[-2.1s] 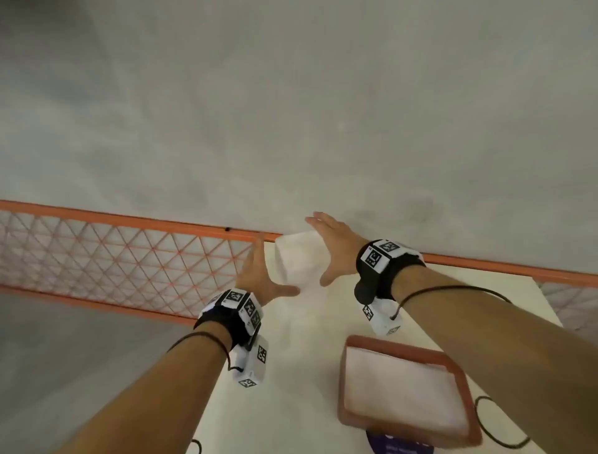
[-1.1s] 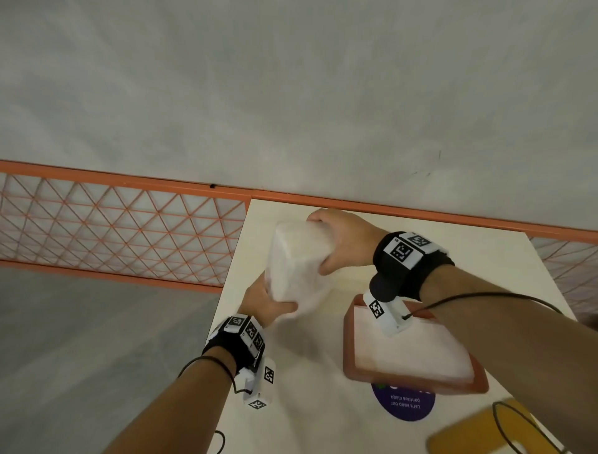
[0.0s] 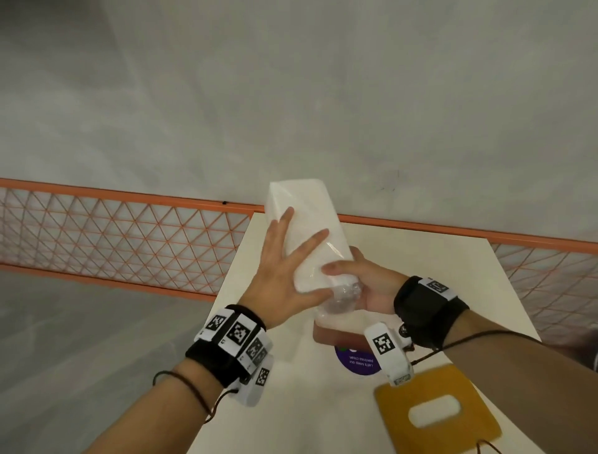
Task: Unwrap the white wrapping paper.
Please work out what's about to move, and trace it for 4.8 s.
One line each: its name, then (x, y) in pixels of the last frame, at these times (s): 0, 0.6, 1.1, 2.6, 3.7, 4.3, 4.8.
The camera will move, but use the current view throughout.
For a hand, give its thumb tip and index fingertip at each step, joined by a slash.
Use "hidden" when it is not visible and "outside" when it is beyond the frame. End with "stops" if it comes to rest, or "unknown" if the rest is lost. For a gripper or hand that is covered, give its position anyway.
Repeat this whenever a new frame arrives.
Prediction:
plastic-wrapped pack of white paper: (309, 242) (286, 325) (272, 336) (268, 328) (268, 321) (264, 323) (265, 327)
left hand: (333, 293)/(325, 235) (286, 295)/(286, 299) (273, 313)/(278, 292) (270, 319)/(258, 281) (261, 298)/(262, 277) (226, 269)/(237, 262) (257, 311)/(253, 287)
right hand: (321, 271)/(324, 253) (281, 303)/(288, 293) (263, 304)/(289, 282) (279, 319)/(278, 302) (282, 340)/(284, 279) (283, 342)/(283, 279) (271, 318)/(275, 283)

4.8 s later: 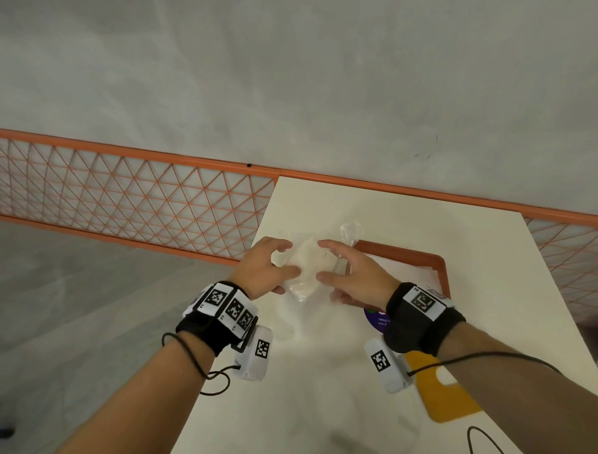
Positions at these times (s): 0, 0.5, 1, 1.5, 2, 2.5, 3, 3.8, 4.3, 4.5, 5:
plastic-wrapped pack of white paper: (308, 283) (308, 281) (308, 283) (308, 283) (307, 285) (306, 285) (306, 287) (303, 289) (302, 295) stops
left hand: (301, 268)/(294, 245) (295, 275)/(299, 252) (306, 304)/(295, 252) (308, 301)/(297, 250) (306, 304)/(318, 267) (303, 302)/(311, 266) (303, 302)/(310, 264) (303, 301)/(305, 273) (304, 301)/(305, 271) (304, 301)/(305, 273) (304, 303)/(299, 273)
right hand: (316, 274)/(318, 242) (307, 303)/(313, 248) (320, 294)/(330, 249) (330, 279)/(327, 250) (334, 269)/(329, 257) (336, 276)/(324, 258) (331, 281)/(324, 269) (330, 281)/(315, 250) (315, 284)/(300, 264) (315, 285)/(308, 266) (322, 286)/(302, 263)

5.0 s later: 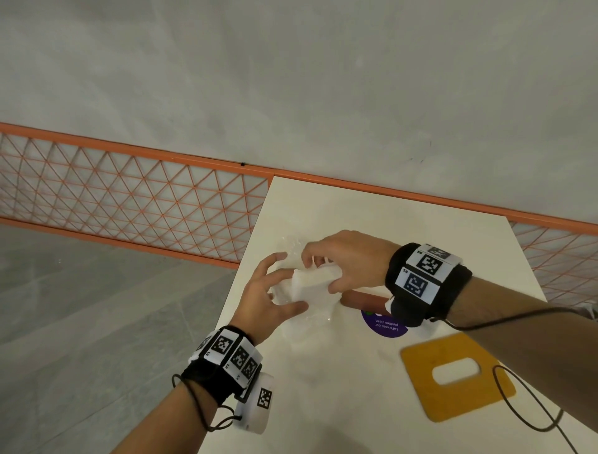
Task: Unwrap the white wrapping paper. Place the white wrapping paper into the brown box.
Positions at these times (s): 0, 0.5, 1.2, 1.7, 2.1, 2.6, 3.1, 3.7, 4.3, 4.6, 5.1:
plastic-wrapped pack of white paper: (305, 302) (304, 305) (303, 309) (299, 307) (292, 314) (293, 307) stops
stack of white paper: (315, 286) (314, 286) (312, 274) (313, 231) (331, 212) (335, 220) (373, 218) (415, 250) (403, 266) (401, 271) (396, 275)
left hand: (307, 307)/(303, 276) (308, 305)/(306, 276) (306, 300)/(299, 266) (298, 286)/(290, 251) (283, 272)/(286, 258) (272, 279)/(264, 247) (332, 225)/(326, 217) (371, 244)/(371, 222) (360, 265)/(369, 252) (363, 265)/(372, 255) (359, 270)/(362, 257)
right hand: (327, 289)/(307, 266) (321, 283)/(293, 268) (317, 257)/(299, 245) (344, 205)/(328, 188) (365, 200)/(357, 180) (370, 212)/(367, 192) (420, 218)/(413, 197) (455, 259)/(447, 242) (441, 274)/(435, 266) (436, 279)/(428, 270) (426, 289)/(421, 272)

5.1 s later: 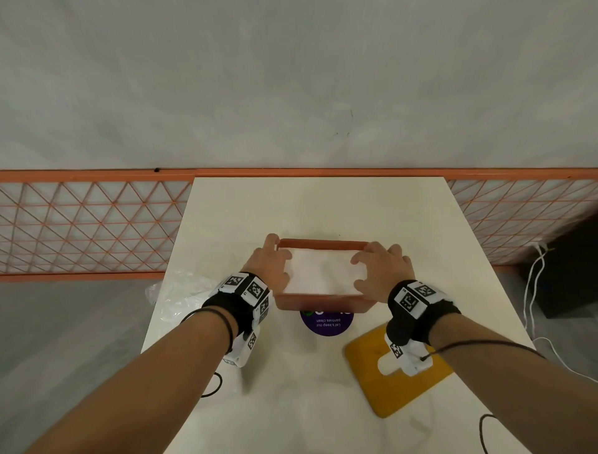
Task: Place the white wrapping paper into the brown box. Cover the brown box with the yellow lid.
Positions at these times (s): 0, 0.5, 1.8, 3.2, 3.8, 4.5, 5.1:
yellow slotted lid: (401, 360) (401, 360) (401, 360) (440, 353) (348, 269) (328, 267) (328, 271)
left hand: (284, 274)/(289, 258) (284, 272)/(283, 271) (347, 326)/(347, 325) (386, 368)/(366, 325) (297, 272)/(291, 253) (280, 273)/(274, 255) (280, 275)/(279, 257)
right hand: (358, 280)/(352, 261) (357, 282)/(351, 264) (415, 274)/(407, 269) (484, 318)/(479, 319) (404, 261)/(401, 251) (376, 270)/(378, 260) (379, 276)/(378, 267)

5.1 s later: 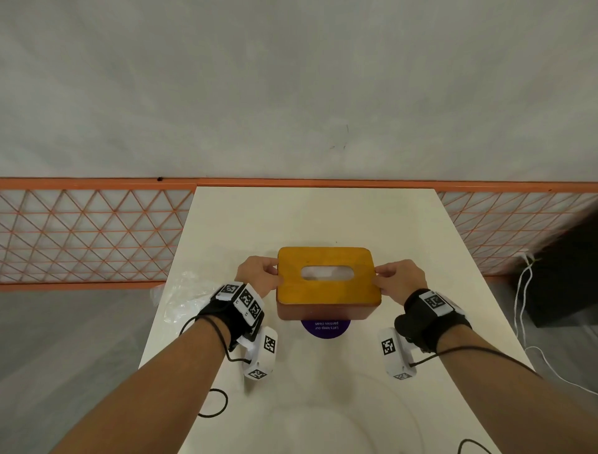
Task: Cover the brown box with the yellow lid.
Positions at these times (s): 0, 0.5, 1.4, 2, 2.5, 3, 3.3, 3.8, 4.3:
left hand: (282, 278)/(280, 261) (282, 276)/(278, 253) (291, 313)/(292, 247) (294, 316)/(292, 246) (297, 314)/(298, 252) (297, 314)/(302, 251) (300, 317)/(303, 252) (306, 320)/(299, 243) (297, 311)/(284, 242)
right hand: (375, 279)/(375, 271) (374, 277)/(377, 267) (363, 315)/(354, 249) (359, 318)/(352, 250) (348, 316)/(348, 250) (345, 315)/(337, 251) (346, 316)/(338, 251) (344, 265)/(346, 244) (350, 247)/(347, 248)

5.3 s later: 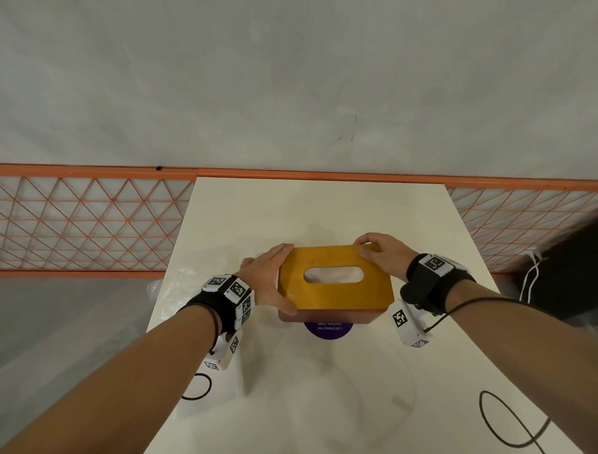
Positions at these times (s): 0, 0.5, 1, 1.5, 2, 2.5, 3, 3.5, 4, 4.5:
left hand: (297, 312)/(292, 242) (298, 312)/(293, 243) (299, 310)/(294, 245) (298, 312)/(297, 249) (297, 309)/(297, 246) (302, 318)/(300, 250) (316, 322)/(309, 256) (314, 320)/(307, 254) (308, 303)/(298, 260) (311, 304)/(296, 266)
right hand: (358, 246)/(353, 246) (361, 257)/(354, 243) (371, 261)/(374, 251) (376, 310)/(372, 251) (376, 318)/(369, 252) (363, 322)/(359, 248) (348, 326)/(338, 252) (341, 320)/(333, 251) (347, 316)/(349, 254) (346, 310)/(355, 257)

